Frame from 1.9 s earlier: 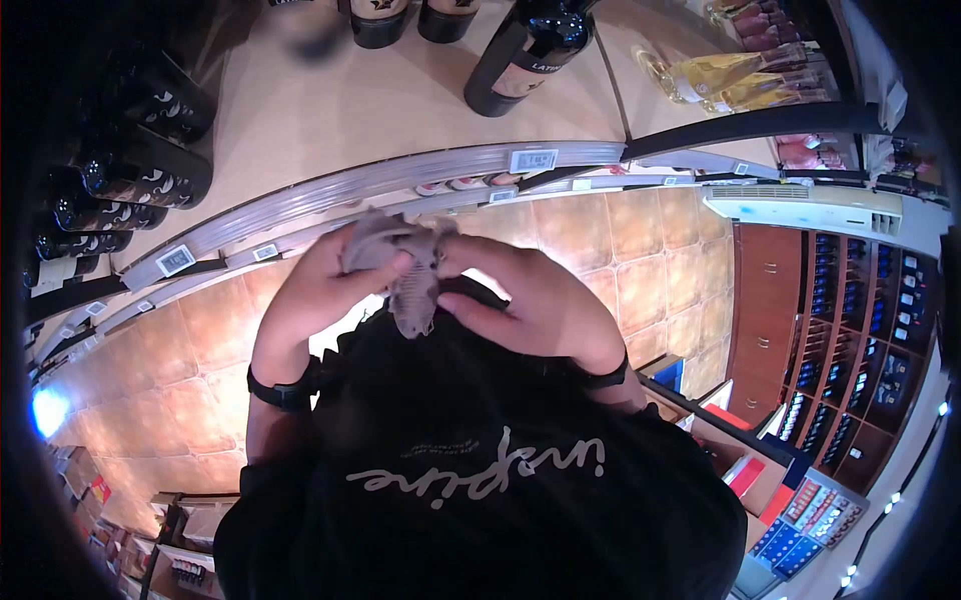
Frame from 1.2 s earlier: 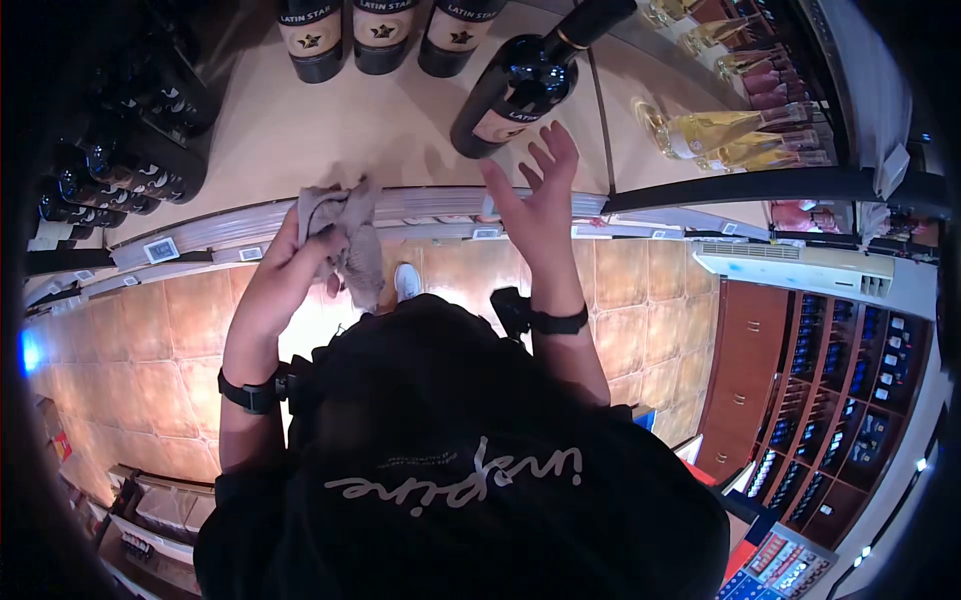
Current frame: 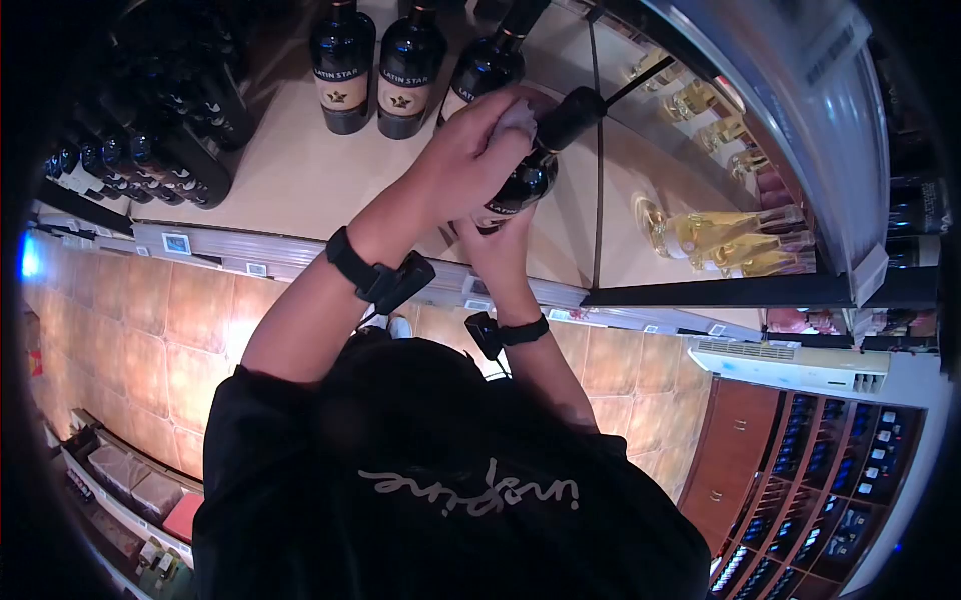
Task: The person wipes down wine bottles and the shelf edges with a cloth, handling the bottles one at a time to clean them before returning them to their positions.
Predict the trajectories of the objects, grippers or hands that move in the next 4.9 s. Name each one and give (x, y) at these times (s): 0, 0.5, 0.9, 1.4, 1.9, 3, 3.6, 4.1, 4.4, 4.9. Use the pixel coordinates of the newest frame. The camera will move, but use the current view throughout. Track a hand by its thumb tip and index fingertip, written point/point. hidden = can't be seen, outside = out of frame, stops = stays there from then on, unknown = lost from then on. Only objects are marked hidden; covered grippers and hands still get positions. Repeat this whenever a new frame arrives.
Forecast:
grey cleaning cloth: (515, 123) (499, 123) (478, 137) (473, 160) (450, 150) (428, 203) stops
Latin Star wine bottle: (521, 177) (511, 176) (508, 175) (507, 177) (506, 177) (502, 174) (545, 142) (527, 158) hidden hidden
left hand: (522, 129)/(544, 109) (488, 117)/(528, 124) (474, 132)/(505, 142) (467, 164)/(485, 171) (437, 163)/(451, 128) (384, 226)/(409, 193) unknown
right hand: (452, 209)/(511, 175) (453, 210)/(508, 179) (451, 211)/(516, 182) (453, 211)/(515, 184) (456, 213)/(519, 181) (454, 208)/(511, 175) (514, 131)/(579, 122) (529, 131)/(548, 113) (570, 136)/(592, 120) (582, 146)/(606, 133)

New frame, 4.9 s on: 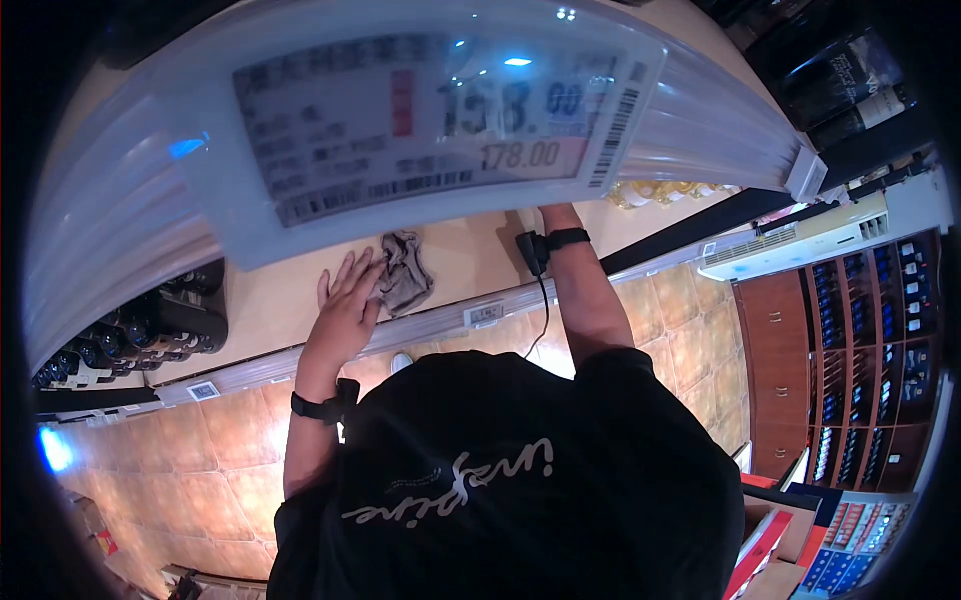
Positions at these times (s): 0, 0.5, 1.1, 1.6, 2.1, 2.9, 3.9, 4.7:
Latin Star wine bottle: hidden hidden hidden (393, 190) (394, 161) (472, 147) (478, 149) (480, 151)
right hand: (508, 153)/(525, 130) (510, 161)/(526, 138) (524, 181)/(562, 153) (384, 180)/(395, 149) (364, 167)/(421, 127) (442, 144)/(492, 114) (449, 150)/(501, 121) (390, 226)/(437, 163)

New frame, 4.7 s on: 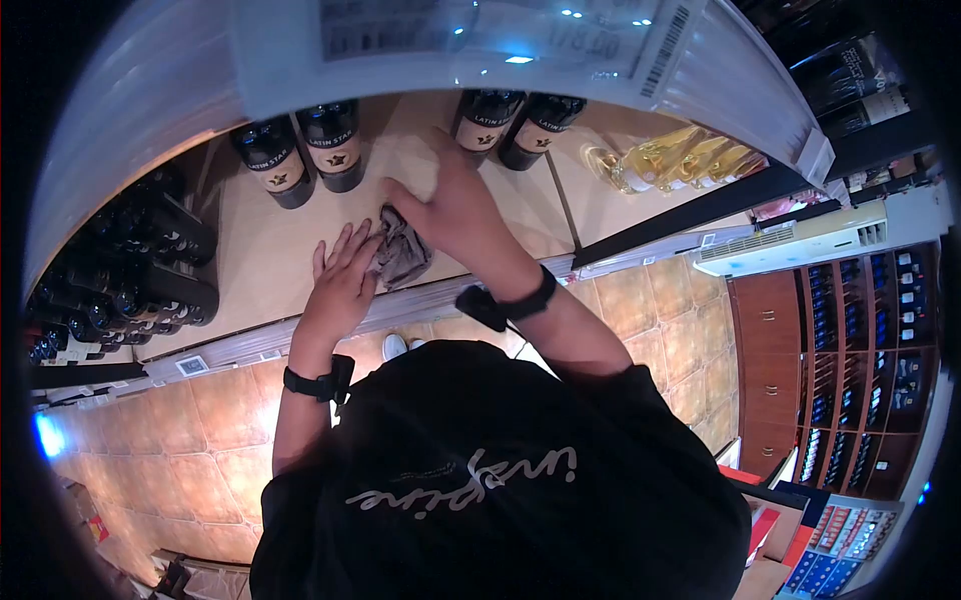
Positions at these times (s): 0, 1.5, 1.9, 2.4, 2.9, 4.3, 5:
grey cleaning cloth: (401, 249) (401, 249) (401, 249) (401, 249) (394, 259) (437, 260) (437, 261)
Latin Star wine bottle: (332, 144) (412, 126) (417, 126) (419, 127) stops
Latin Star wine bottle: (275, 160) (275, 160) (275, 160) (275, 160) (275, 160) (362, 138) (360, 134)
right hand: (393, 192)/(443, 131) (386, 132)/(429, 97) (390, 134)/(433, 100) (395, 145)/(434, 110) (391, 280)/(393, 234) (437, 268)/(437, 242) (437, 269)/(438, 242)

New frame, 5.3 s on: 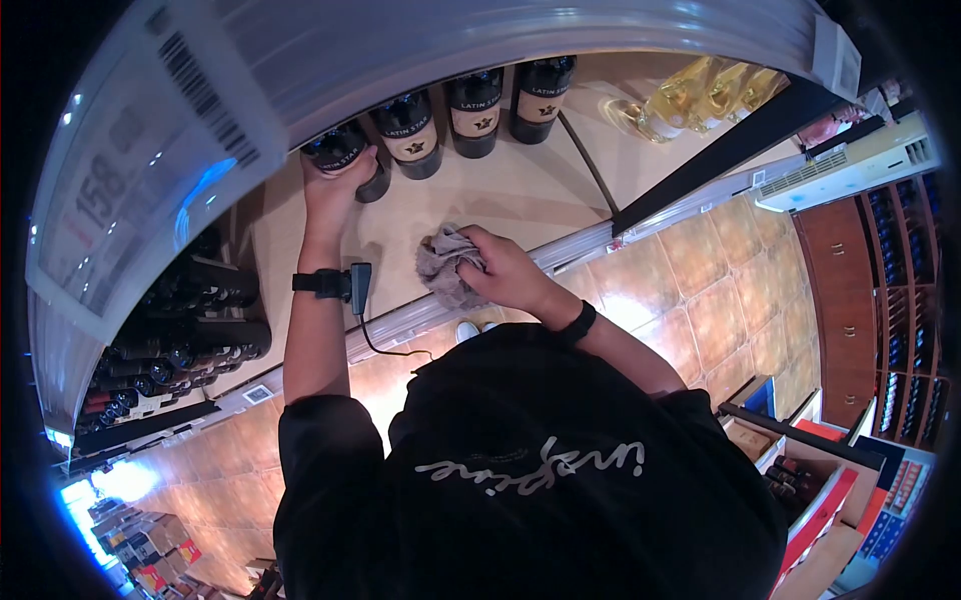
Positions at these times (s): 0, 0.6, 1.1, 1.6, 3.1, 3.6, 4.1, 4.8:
grey cleaning cloth: (446, 264) (448, 263) (447, 266) (448, 326) (456, 474) (547, 437) (555, 360) (296, 440)
left hand: (372, 152)/(335, 135) (369, 154)/(337, 135) (370, 174)/(319, 149) (404, 312)/(441, 306) (363, 505)/(385, 496) (334, 490)/(356, 480) (289, 494)/(320, 484) (152, 463)/(140, 466)
right hand: (461, 266)/(457, 237) (460, 268)/(457, 237) (462, 270)/(458, 239) (472, 346)/(442, 305) (418, 491)/(414, 472) (554, 441)/(547, 441) (552, 337)/(551, 357) (275, 461)/(261, 433)

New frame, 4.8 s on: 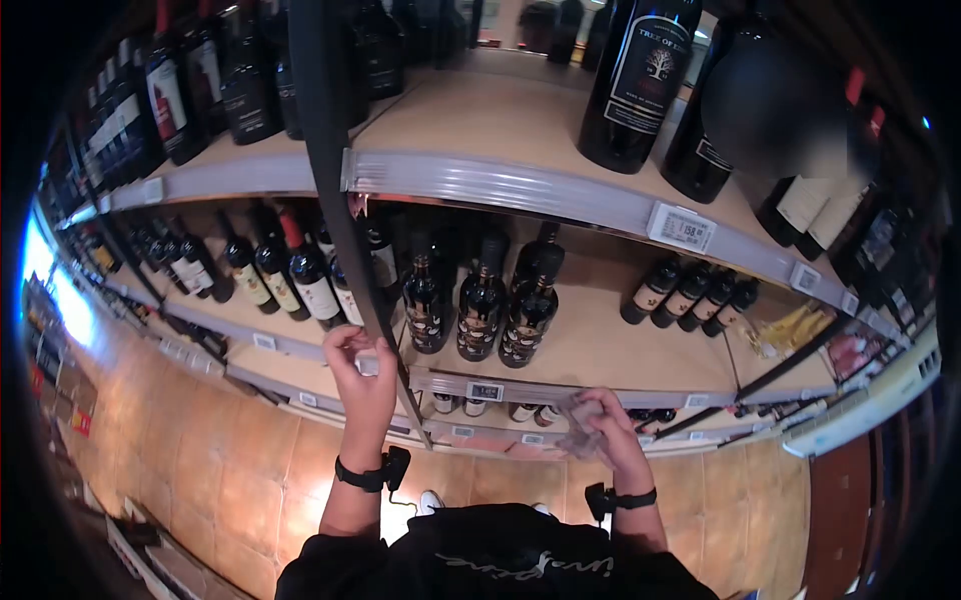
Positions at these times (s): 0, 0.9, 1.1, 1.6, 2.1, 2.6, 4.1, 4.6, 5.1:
grey cleaning cloth: (584, 421) (441, 210) (453, 208) (397, 183) (409, 179) (431, 180) (582, 204) (422, 241) (418, 108)
left hand: (381, 343)/(357, 328) (380, 250)/(366, 239) (379, 244)/(372, 242) (379, 251)/(371, 236) (378, 252)/(367, 224) (375, 251)/(364, 224) (374, 247)/(369, 244) (376, 252)/(366, 227) (379, 256)/(370, 249)
right hand: (589, 419)/(581, 397) (455, 261)/(434, 211) (463, 250)/(451, 206) (409, 232)/(409, 154) (408, 215)/(391, 166) (450, 222)/(427, 170) (577, 244)/(592, 184) (478, 299)/(426, 223) (430, 110)/(427, 89)

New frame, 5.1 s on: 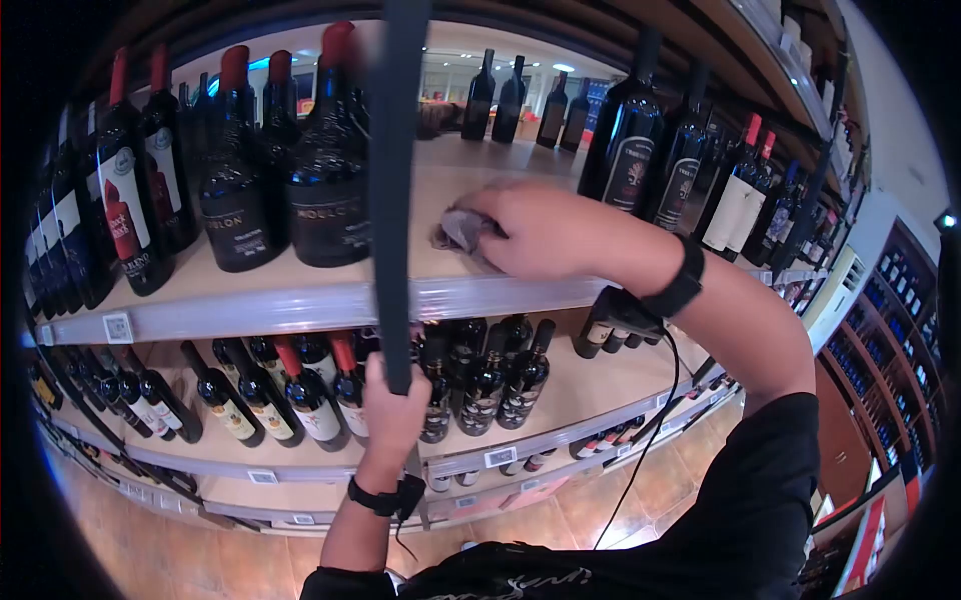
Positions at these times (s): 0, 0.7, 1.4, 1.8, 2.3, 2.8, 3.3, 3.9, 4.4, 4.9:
grey cleaning cloth: (466, 231) (439, 210) hidden hidden hidden hidden (414, 191) (461, 248) (468, 223) hidden
left hand: (415, 368)/(401, 364) (425, 381)/(407, 361) (430, 387)/(409, 361) (434, 392)/(413, 361) (432, 391)/(411, 357) (427, 382)/(406, 362) stops
right hand: (486, 236)/(464, 211) (416, 194)/(416, 183) (396, 164)/(401, 159) (377, 163)/(383, 158) (379, 161)/(384, 157) (396, 175)/(400, 169) (415, 201)/(412, 190) (465, 252)/(447, 232) (459, 202)/(442, 200) (440, 177)/(434, 174)

